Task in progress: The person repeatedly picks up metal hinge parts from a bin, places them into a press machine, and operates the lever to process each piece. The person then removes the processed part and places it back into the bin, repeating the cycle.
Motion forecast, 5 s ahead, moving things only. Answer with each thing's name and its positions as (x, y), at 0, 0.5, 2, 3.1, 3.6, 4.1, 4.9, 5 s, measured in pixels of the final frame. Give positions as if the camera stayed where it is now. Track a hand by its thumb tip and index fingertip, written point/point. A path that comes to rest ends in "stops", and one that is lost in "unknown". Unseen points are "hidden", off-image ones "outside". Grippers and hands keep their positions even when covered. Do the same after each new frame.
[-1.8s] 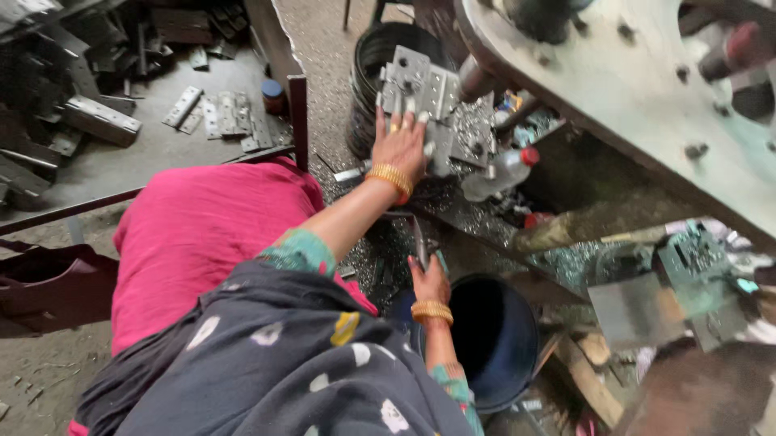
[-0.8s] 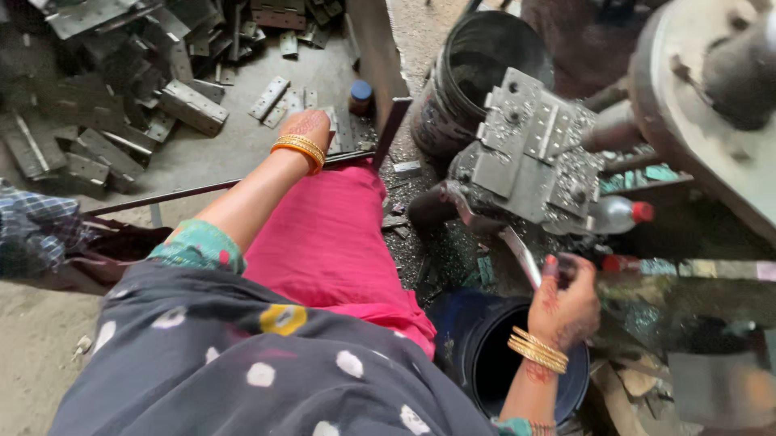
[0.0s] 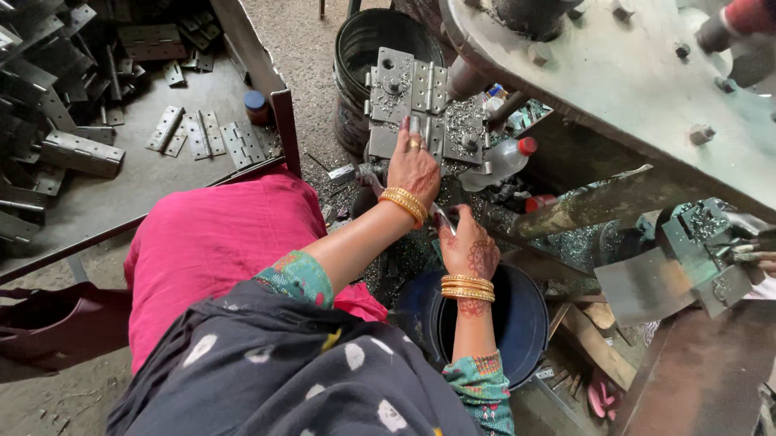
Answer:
metal press lever: (443, 219) (426, 237) (430, 238) (437, 226) (427, 237) (426, 237) (427, 240) (435, 242)
steel hinge: (429, 88) (426, 84) (441, 76) hidden hidden hidden hidden hidden
steel hinge: (426, 133) (423, 129) (436, 96) (425, 139) (432, 127) (425, 117) (425, 96) (427, 103)
left hand: (430, 163)/(415, 160) (426, 153)/(416, 150) (431, 116)/(427, 108) (430, 169)/(418, 164) (431, 152)/(426, 143) (423, 145)/(421, 139) (407, 131)/(408, 107) (369, 148)/(366, 145)
right hand: (442, 221)/(459, 209) (426, 247)/(438, 256) (420, 249)/(433, 254) (447, 218)/(459, 219) (424, 248)/(435, 255) (424, 249)/(435, 264) (418, 262)/(433, 270) (446, 246)/(459, 240)

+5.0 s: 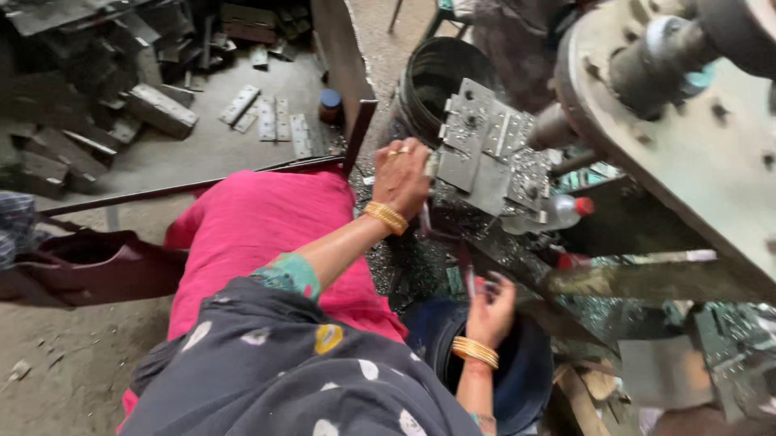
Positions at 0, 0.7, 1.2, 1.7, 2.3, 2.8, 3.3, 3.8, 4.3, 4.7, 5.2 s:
metal press lever: (467, 269) (485, 253) (469, 265) (452, 260) (458, 263) (460, 258) (483, 264) (481, 260) (454, 266) (450, 267) (459, 263)
steel hinge: (503, 134) (503, 134) (503, 134) (498, 111) (497, 111) hidden hidden hidden hidden hidden hidden
steel hinge: (306, 136) (300, 143) (481, 183) (485, 152) (487, 150) (493, 131) (487, 205) (488, 186) (487, 160) (487, 150) (495, 139)
left hand: (427, 164)/(422, 160) (293, 160)/(297, 151) (484, 215)/(487, 185) (483, 180)/(473, 166) (477, 173)/(470, 166) (480, 159)/(477, 144) (474, 220)/(487, 208) (466, 213)/(462, 207) (478, 185)/(469, 181) (478, 165)/(472, 146) (482, 172)/(480, 164)
right hand: (478, 276)/(491, 272) (516, 249)/(524, 255) (473, 272)/(487, 271) (446, 269)/(454, 282) (449, 278)/(457, 286) (450, 280)/(459, 294) (509, 259)/(518, 251) (496, 253)/(503, 259) (451, 270)/(463, 277) (453, 271)/(466, 283) (449, 278)/(457, 290)

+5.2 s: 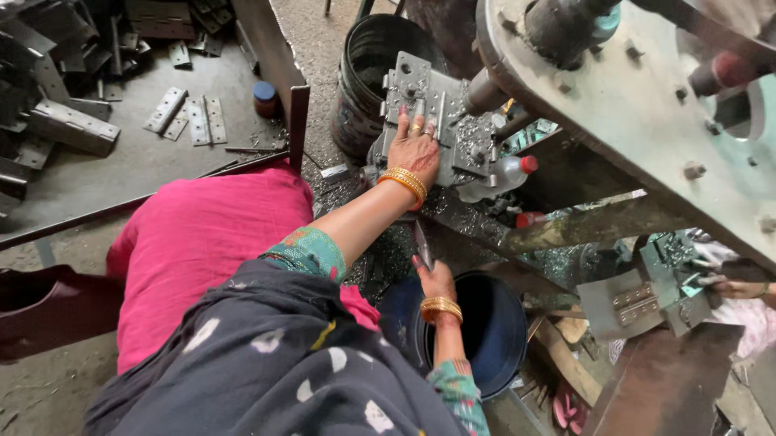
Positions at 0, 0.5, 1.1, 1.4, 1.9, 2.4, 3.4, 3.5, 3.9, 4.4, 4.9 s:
metal press lever: (422, 243) (427, 244) (444, 229) (444, 229) (443, 224) (427, 245) (426, 247) (434, 237) (454, 247) stops
steel hinge: (438, 116) (438, 110) (438, 110) (438, 110) (438, 110) (444, 101) hidden hidden hidden hidden hidden
steel hinge: (169, 111) (169, 111) (180, 117) (194, 123) (437, 150) (439, 142) (439, 118) (442, 112) (440, 122) (468, 149) (440, 150)
left hand: (430, 150)/(427, 143) (361, 152)/(359, 140) (212, 129)/(191, 115) (216, 140)/(206, 136) (430, 165)/(430, 160) (430, 161)/(423, 163) (436, 152)/(434, 139) (433, 144)/(431, 128) (430, 157)/(430, 140) (482, 170)/(479, 165) (441, 174)/(444, 166)
right hand: (414, 259)/(425, 270) (439, 251)/(453, 243) (484, 212)/(493, 223) (471, 218)/(477, 223) (457, 218)/(472, 218) (419, 251)/(436, 257) (418, 258)/(430, 267) (424, 256)/(436, 265) (454, 239)/(481, 228) (482, 229)/(502, 226) (486, 230)/(495, 230)

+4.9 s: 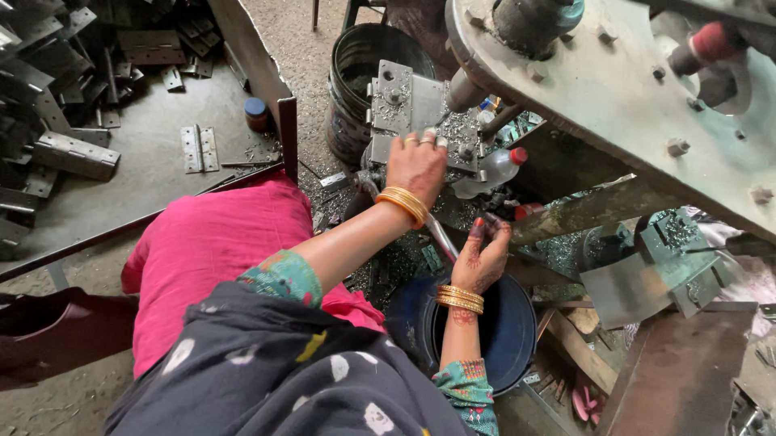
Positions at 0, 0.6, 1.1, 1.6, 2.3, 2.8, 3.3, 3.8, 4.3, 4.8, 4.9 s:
metal press lever: (441, 237) (435, 224) (424, 228) (415, 247) (430, 228) (430, 228) (433, 221) (441, 225) (424, 244) (423, 243) (429, 244)
steel hinge: (427, 145) (429, 143) (426, 126) (425, 122) (430, 108) (430, 108) (430, 108) (430, 108) (430, 99) (437, 91) (433, 105)
steel hinge: (199, 149) (199, 149) (199, 149) (199, 149) (199, 149) (211, 139) (394, 140) (432, 148) (426, 139) (432, 133) (429, 146)
left hand: (431, 169)/(434, 162) (425, 163)/(419, 166) (425, 153)/(419, 147) (418, 145)/(418, 123) (256, 147)/(242, 137) (227, 160)/(211, 143) (381, 150)/(379, 139) (437, 181)/(423, 178) (432, 162)/(422, 156) stops
right hand: (477, 221)/(488, 222) (451, 226)/(462, 230) (423, 252)/(433, 267) (415, 251)/(426, 262) (471, 244)/(492, 237) (471, 204)/(490, 209) (457, 212)/(470, 213) (443, 228)/(461, 219) (423, 250)/(438, 261) (421, 258)/(428, 266) (421, 260)/(430, 269)

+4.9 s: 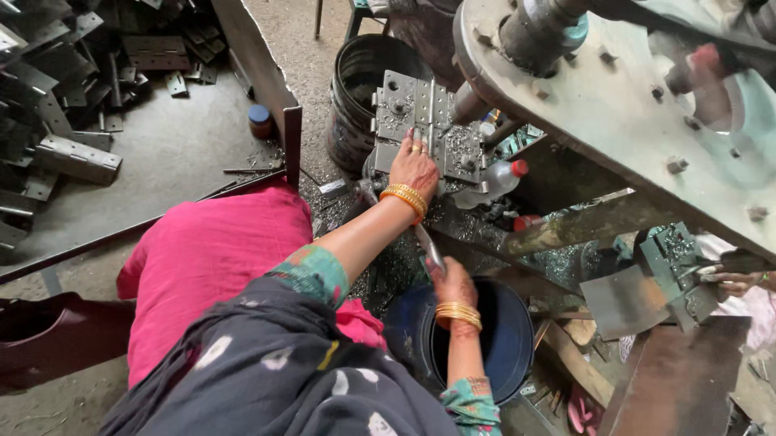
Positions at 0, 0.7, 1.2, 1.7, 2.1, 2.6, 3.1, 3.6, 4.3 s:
metal press lever: (428, 243) (418, 245) (436, 244) (436, 244) (438, 239) (425, 228) (417, 250) (420, 240) (467, 246)
steel hinge: (428, 145) (421, 120) (427, 124) (441, 151) (429, 147) (421, 126) (425, 125) (429, 97) (433, 110)
left hand: (429, 162)/(421, 157) (420, 149)/(418, 142) (419, 161)/(418, 142) (448, 160)/(441, 157) (431, 171)/(420, 172) (422, 155)/(416, 154) (424, 151)/(419, 134) (419, 149)/(421, 133) (115, 160)/(113, 157)
right hand: (420, 259)/(429, 268) (414, 259)/(425, 274) (445, 242)/(463, 233) (472, 233)/(478, 233) (450, 237)/(459, 241) (422, 257)/(433, 270) (417, 258)/(426, 267) (417, 262)/(430, 271) (470, 225)/(477, 232)

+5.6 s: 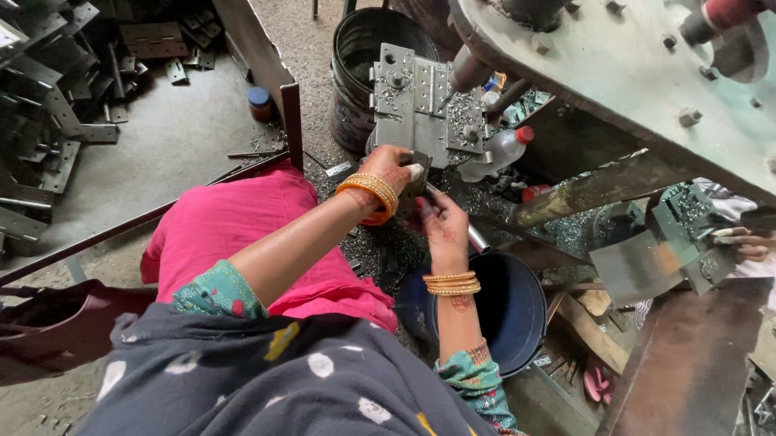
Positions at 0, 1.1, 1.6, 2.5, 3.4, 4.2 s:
metal press lever: (470, 233) (432, 221) (420, 232) (422, 231) (445, 226) (433, 210)
steel hinge: (432, 88) (432, 88) (422, 56) hidden hidden hidden
steel hinge: (415, 176) (424, 118) (421, 101) (420, 77) (444, 148) (424, 122)
left hand: (419, 173)/(420, 166) (422, 146)/(412, 150) (420, 126)/(416, 112) (419, 118)/(416, 116) (437, 185)/(439, 179) (421, 153)/(413, 153)
right hand: (424, 203)/(419, 190) (426, 237)/(439, 241) (416, 239)/(430, 250) (414, 245)/(426, 252) (470, 204)/(477, 206) (442, 221)/(452, 221)

